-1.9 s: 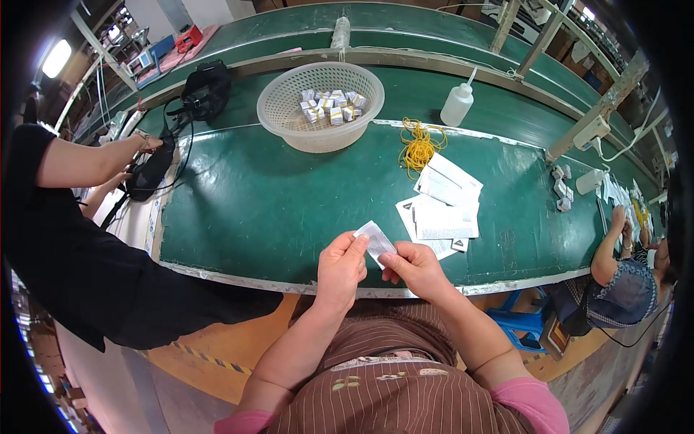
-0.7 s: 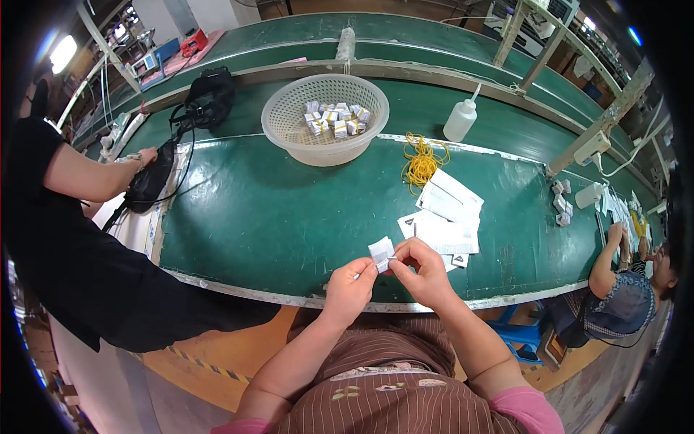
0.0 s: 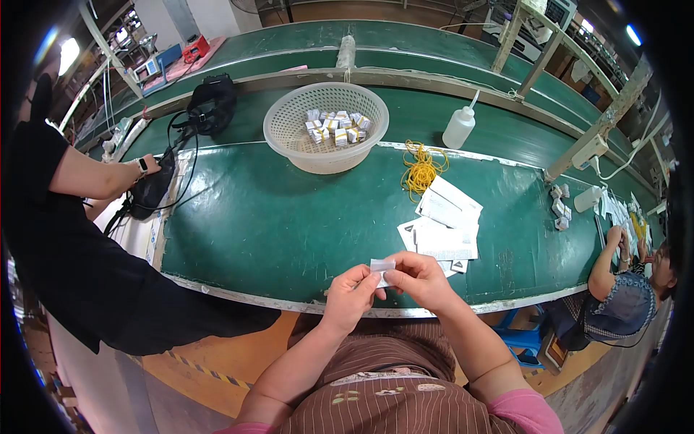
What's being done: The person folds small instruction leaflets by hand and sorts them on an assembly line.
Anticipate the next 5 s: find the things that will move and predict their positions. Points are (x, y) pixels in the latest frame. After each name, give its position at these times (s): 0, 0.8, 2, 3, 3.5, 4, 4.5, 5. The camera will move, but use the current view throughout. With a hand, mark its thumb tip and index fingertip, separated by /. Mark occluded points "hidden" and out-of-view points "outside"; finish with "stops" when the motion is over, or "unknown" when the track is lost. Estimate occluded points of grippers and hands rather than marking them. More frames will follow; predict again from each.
white instruction leaflet: (383, 271) (389, 273) (362, 288) hidden hidden hidden hidden hidden
white instruction leaflet: (447, 243) (447, 243) (447, 243) (435, 245) (433, 244) (434, 244) (430, 239) (403, 254)
left hand: (376, 274)/(382, 280) (381, 274)/(386, 275) (362, 267)/(379, 263) (377, 275)/(386, 283) (375, 275)/(384, 283) (374, 274)/(381, 280) (383, 276)/(388, 280) (399, 263)/(403, 262)
right hand: (387, 277)/(381, 270) (395, 274)/(396, 272) (375, 297)/(372, 283) (446, 255)/(450, 250) (444, 255)/(446, 239) (447, 258)/(446, 249) (447, 249)/(443, 235) (411, 256)/(409, 252)

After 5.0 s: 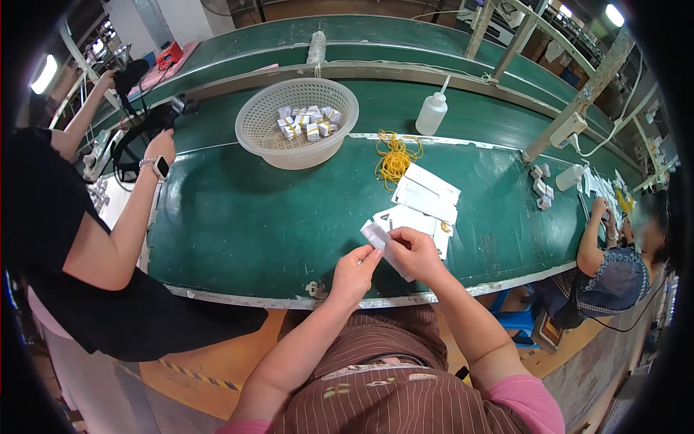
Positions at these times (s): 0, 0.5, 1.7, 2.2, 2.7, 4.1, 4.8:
white instruction leaflet: (382, 243) (375, 244) (355, 251) (331, 248) (305, 251) (359, 251) (355, 252)
left hand: (377, 252)/(382, 251) (384, 272)/(384, 277) (347, 250)/(350, 257) (326, 238)/(325, 254) (299, 238)/(302, 252) (350, 266)/(359, 268) (349, 257)/(355, 258)
right hand: (390, 244)/(387, 240) (370, 219)/(370, 216) (370, 258)/(371, 260) (368, 247)/(366, 245) (348, 264)/(324, 252) (366, 265)/(370, 263) (365, 269)/(367, 262)

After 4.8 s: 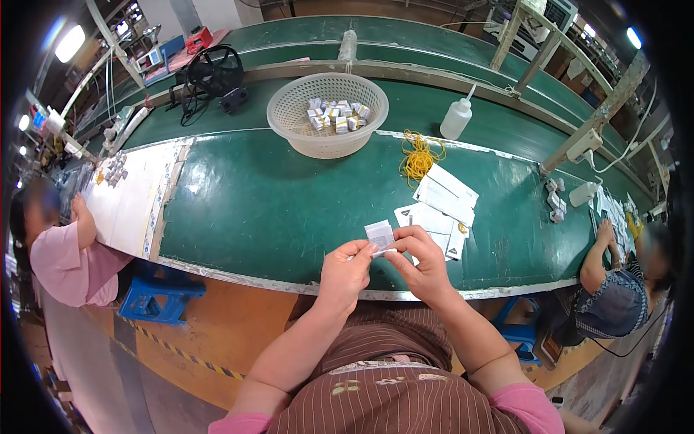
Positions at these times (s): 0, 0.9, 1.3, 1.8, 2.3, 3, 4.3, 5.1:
white instruction leaflet: (381, 238) (387, 250) (387, 255) (385, 251) (374, 264) hidden hidden hidden
white instruction leaflet: (432, 220) (432, 220) (432, 220) (432, 220) (432, 220) (432, 220) (398, 235) (396, 243)
left hand: (372, 244)/(377, 246) (378, 250)/(383, 251) (374, 250)/(380, 252) (377, 250)/(381, 251) (353, 226)/(382, 244) (378, 254)/(388, 272) (371, 234)/(385, 245) (382, 235)/(388, 244)
right hand: (387, 256)/(390, 250) (390, 251)/(384, 245) (401, 256)/(385, 250) (392, 247)/(389, 253) (382, 263)/(384, 256) (379, 282)/(379, 271) (400, 242)/(396, 232) (391, 241)/(396, 213)

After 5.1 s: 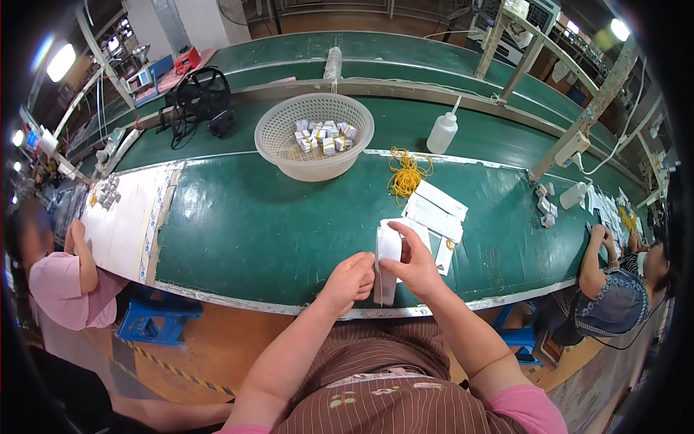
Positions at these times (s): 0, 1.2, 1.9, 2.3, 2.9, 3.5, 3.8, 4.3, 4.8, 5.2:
white instruction leaflet: (386, 264) (380, 242) (378, 242) (382, 238) (380, 242) (370, 251) stops
left hand: (371, 257)/(378, 265) (383, 262)/(375, 267) (389, 271)/(372, 272) (389, 263)/(375, 254) (351, 266)/(356, 260) (351, 268)/(345, 271) (350, 267)/(342, 271) (348, 267)/(338, 259) (362, 291)/(359, 270) (364, 290)/(359, 270)
right hand: (381, 262)/(385, 233) (379, 250)/(379, 243) (380, 252)/(379, 244) (391, 241)/(395, 238) (399, 261)/(395, 257) (391, 258)/(395, 257) (390, 256)/(396, 254) (389, 256)/(396, 252) (390, 255)/(395, 250) (374, 294)/(372, 268)

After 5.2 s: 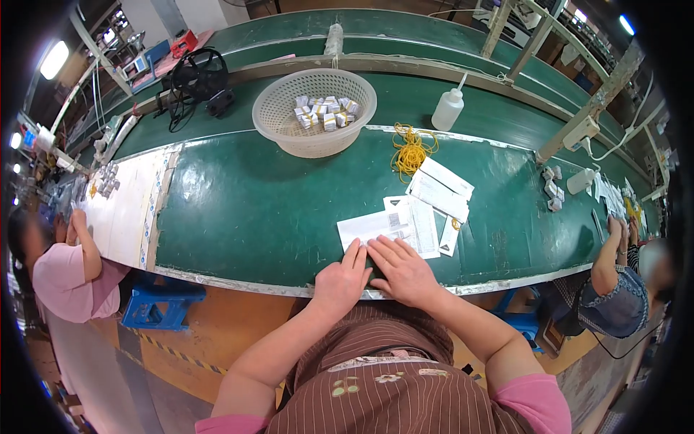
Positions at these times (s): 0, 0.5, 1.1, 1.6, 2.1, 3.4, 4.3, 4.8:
white instruction leaflet: (373, 229) (373, 227) (371, 220) (371, 220) (371, 220) (374, 211) (384, 236) (380, 243)
left hand: (366, 270)/(361, 250) (348, 254)/(353, 244) (346, 224)/(340, 224) (347, 221)/(339, 220) (362, 245)/(355, 220) (340, 214)/(354, 230) (374, 241)/(377, 245) (368, 233)/(362, 254)
right hand: (377, 275)/(375, 247) (401, 242)/(398, 237) (397, 217)/(401, 217) (398, 215)/(402, 215) (399, 215)/(404, 207) (410, 217)/(405, 211) (390, 239)/(390, 243) (388, 247)/(392, 246)

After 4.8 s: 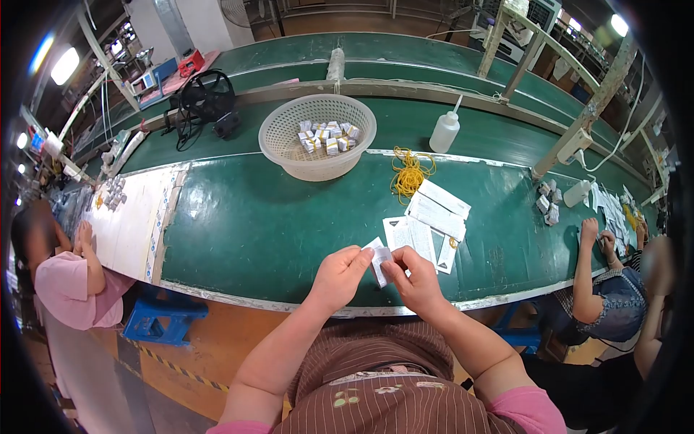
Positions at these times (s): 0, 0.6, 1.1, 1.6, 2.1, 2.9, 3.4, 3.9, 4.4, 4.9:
left hand: (368, 251)/(363, 272) (371, 261)/(374, 265) (362, 250)/(366, 260) (375, 259)/(378, 261) (376, 263)/(382, 265) (369, 249)/(374, 253) (373, 249)/(374, 257) (370, 254)/(371, 264) (383, 259)/(382, 267) (382, 266)/(385, 269)
right hand: (387, 264)/(391, 264) (383, 270)/(389, 269) (387, 276)/(384, 272) (389, 263)/(392, 261) (390, 265)/(394, 262) (385, 264)/(382, 269) (377, 273)/(376, 278) (396, 263)/(388, 262) (397, 273)/(395, 265) (396, 264)/(401, 265)

